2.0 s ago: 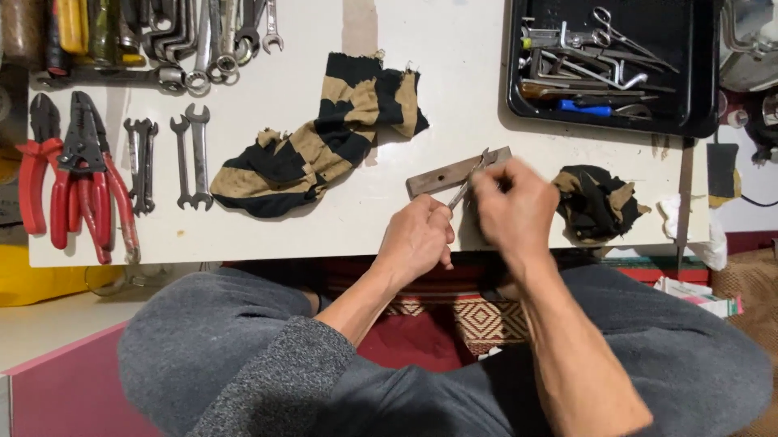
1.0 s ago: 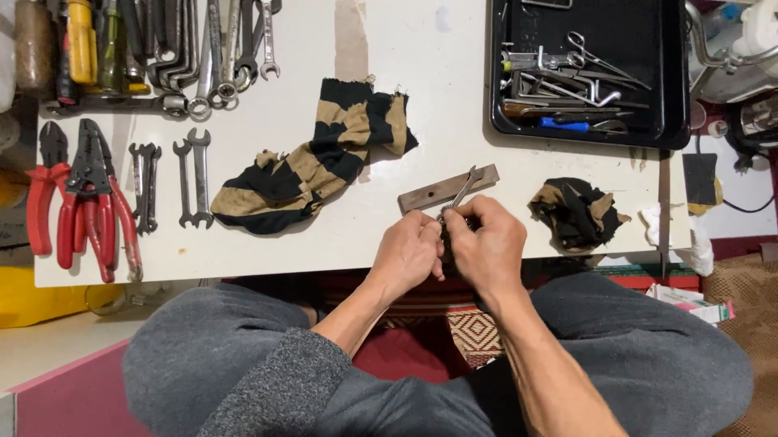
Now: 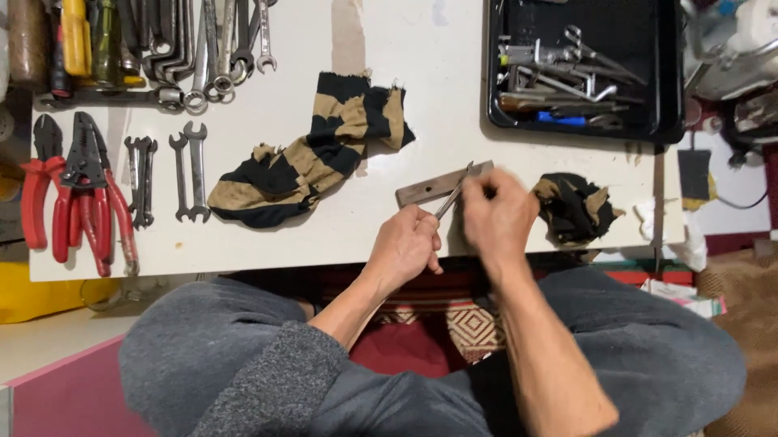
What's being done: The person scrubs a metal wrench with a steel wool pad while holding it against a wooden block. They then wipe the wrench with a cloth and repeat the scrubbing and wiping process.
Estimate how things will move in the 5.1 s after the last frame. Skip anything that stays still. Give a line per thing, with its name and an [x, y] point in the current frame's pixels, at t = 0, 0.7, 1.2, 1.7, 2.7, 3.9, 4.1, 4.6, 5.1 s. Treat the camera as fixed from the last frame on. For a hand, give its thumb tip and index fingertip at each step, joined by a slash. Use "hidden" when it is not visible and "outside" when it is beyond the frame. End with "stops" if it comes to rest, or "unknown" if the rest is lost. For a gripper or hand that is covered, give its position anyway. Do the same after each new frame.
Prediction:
steel wool pad: [487, 192] [483, 181] [484, 197] [486, 191] [475, 207] [479, 191] [483, 186] [474, 190] [470, 207]
right hand: [466, 185]/[470, 192] [482, 177]/[491, 165] [466, 191]/[467, 190] [469, 183]/[473, 186] [456, 199]/[460, 199] [463, 190]/[468, 189] [467, 184]/[470, 180] [457, 189]/[460, 184] [450, 206]/[456, 207]

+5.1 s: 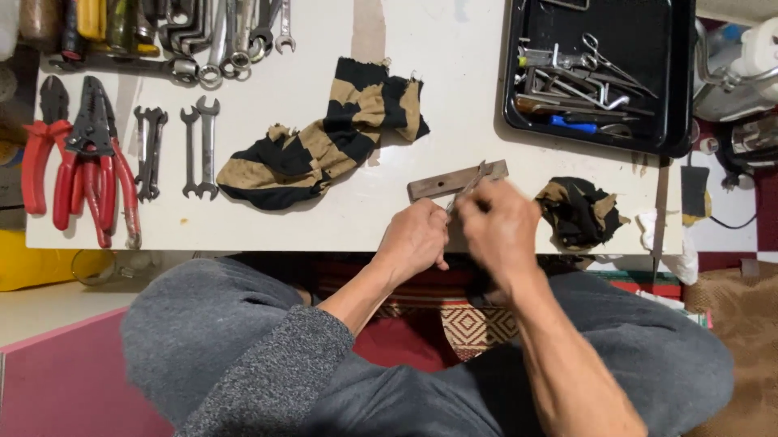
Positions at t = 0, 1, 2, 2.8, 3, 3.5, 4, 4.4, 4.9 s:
steel wool pad: [480, 205] [489, 208] [476, 208] [489, 199] [497, 184] [497, 192] [506, 212] [499, 186] [498, 190]
left hand: [438, 211]/[447, 223] [440, 212]/[451, 222] [441, 213]/[441, 220] [446, 213]/[442, 218] [442, 210]/[445, 224] [437, 206]/[448, 221] [443, 210]/[452, 229] [443, 217]/[451, 236] [446, 222]/[451, 242]
right hand: [460, 203]/[466, 205] [462, 201]/[470, 193] [458, 198]/[464, 194] [465, 191]/[470, 188] [489, 173]/[494, 166] [475, 181]/[478, 177] [518, 186]/[526, 177] [494, 175]/[498, 171] [504, 171]/[508, 170]

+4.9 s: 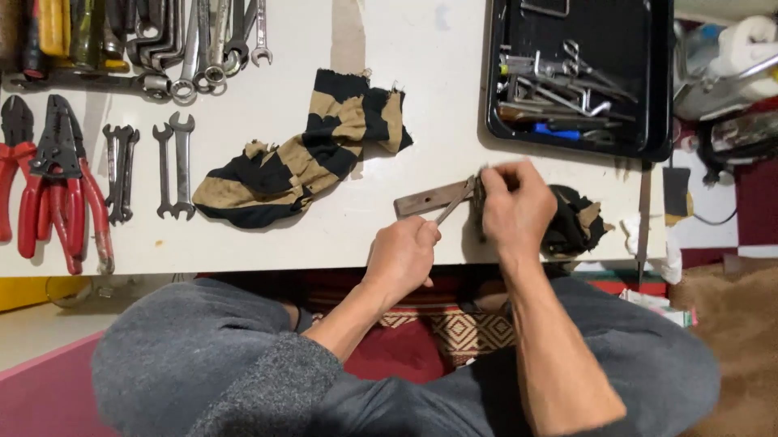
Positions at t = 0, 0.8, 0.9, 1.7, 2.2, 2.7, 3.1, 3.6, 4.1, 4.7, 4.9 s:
steel wool pad: [483, 193] [476, 176] [479, 182] [462, 176] [483, 178] [487, 189] [483, 199] [486, 187] [485, 178] [477, 211] [489, 191]
flat wooden block with hole: [442, 197] [442, 197] [442, 197] [442, 197] [444, 193] [461, 188] [457, 195] stops
left hand: [431, 228]/[438, 247] [431, 226]/[436, 247] [427, 224]/[435, 245] [427, 222]/[436, 244] [429, 224]/[435, 244] [447, 224]/[456, 251] [447, 223]/[456, 254] [442, 220]/[454, 242] [441, 215]/[454, 235] [441, 216]/[450, 234] [437, 213]/[447, 230]
right hand: [488, 173]/[492, 172] [464, 167]/[469, 168] [470, 167]/[476, 169] [462, 164]/[467, 165] [470, 171]/[477, 171] [473, 180]/[477, 184] [473, 188]/[477, 196] [471, 182]/[476, 188] [481, 171]/[485, 175] [464, 199]/[472, 204] [476, 178]/[481, 185]

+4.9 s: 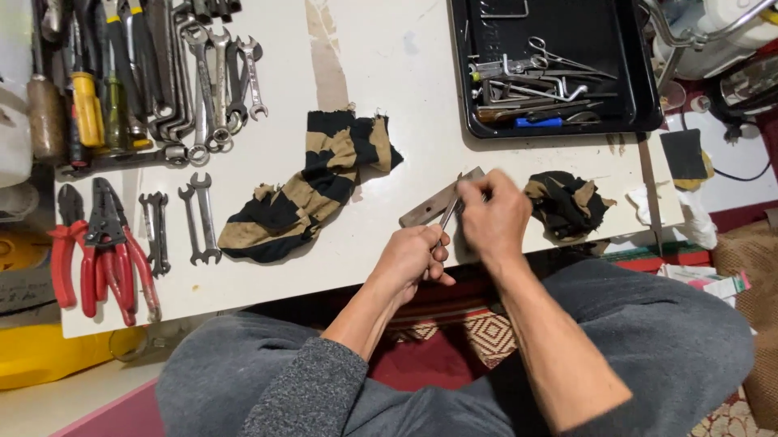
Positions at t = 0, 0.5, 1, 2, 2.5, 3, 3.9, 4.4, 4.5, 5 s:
steel wool pad: [478, 197] [471, 194] [471, 201] [458, 234] [475, 174] [477, 188] [453, 206] [453, 196] [452, 192] [462, 189]
left hand: [433, 225]/[445, 240] [431, 223]/[443, 237] [430, 230]/[439, 254] [437, 239]/[434, 255] [435, 244]/[431, 250] [434, 247]/[432, 250] [436, 238]/[453, 252] [433, 233]/[445, 249] [429, 234]/[443, 249] [431, 239]/[445, 255]
right hand: [463, 187]/[469, 192] [466, 180]/[471, 184] [456, 195]/[462, 199] [445, 219]/[452, 222] [465, 166]/[475, 172] [477, 160]/[490, 157] [458, 215]/[460, 200] [459, 201]/[460, 190] [459, 195]/[460, 185] [466, 192]/[469, 182]

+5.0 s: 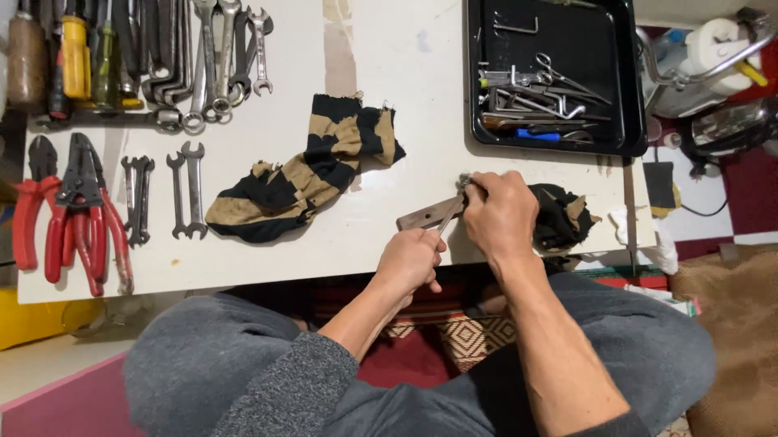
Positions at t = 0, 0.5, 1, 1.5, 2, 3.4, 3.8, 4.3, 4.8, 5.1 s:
steel wool pad: [466, 185] [475, 183] [464, 201] [471, 188] [461, 200] [468, 171] [460, 185] [478, 175] [468, 172] [451, 204]
left hand: [430, 233]/[442, 250] [442, 241]/[452, 261] [445, 235]/[453, 261] [446, 231]/[456, 254] [444, 238]/[454, 244] stops
right hand: [469, 188]/[474, 179] [477, 192]/[483, 180] [461, 213]/[467, 206] [468, 214]/[479, 186] [460, 212]/[468, 205] [463, 179]/[477, 176] [458, 196]/[474, 188] [478, 185]/[487, 178] [469, 177]/[477, 170] [453, 214]/[460, 208]

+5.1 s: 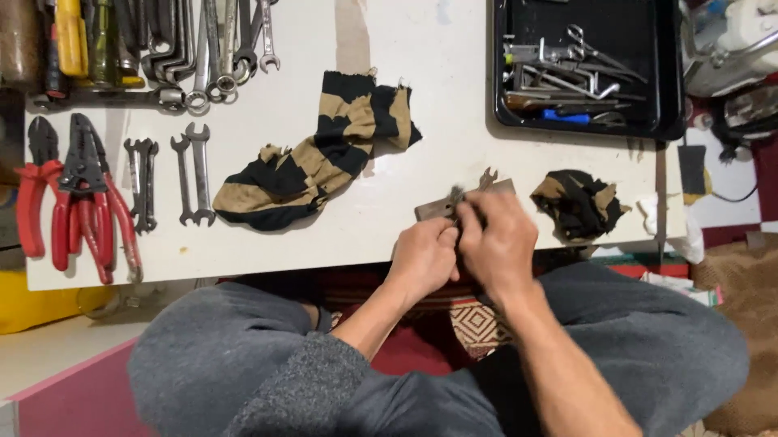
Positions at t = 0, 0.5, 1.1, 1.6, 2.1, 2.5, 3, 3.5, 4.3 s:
steel wool pad: [457, 197] [463, 192] [497, 161] [471, 180] [446, 207] [459, 207] [500, 171] [459, 200] [455, 214]
left hand: [453, 234]/[457, 234] [455, 236]/[461, 240] [447, 234]/[454, 239] [450, 234]/[459, 240] [445, 248]/[445, 246] [442, 247]/[445, 246] [447, 233]/[450, 247] [444, 234]/[459, 241] [447, 229]/[455, 238]
right hand: [460, 207]/[466, 201] [466, 201]/[470, 195] [501, 169]/[506, 161] [474, 188]/[478, 181] [453, 212]/[452, 207] [467, 214]/[468, 206] [509, 181]/[509, 169] [467, 206]/[466, 198] [461, 220]/[460, 217]

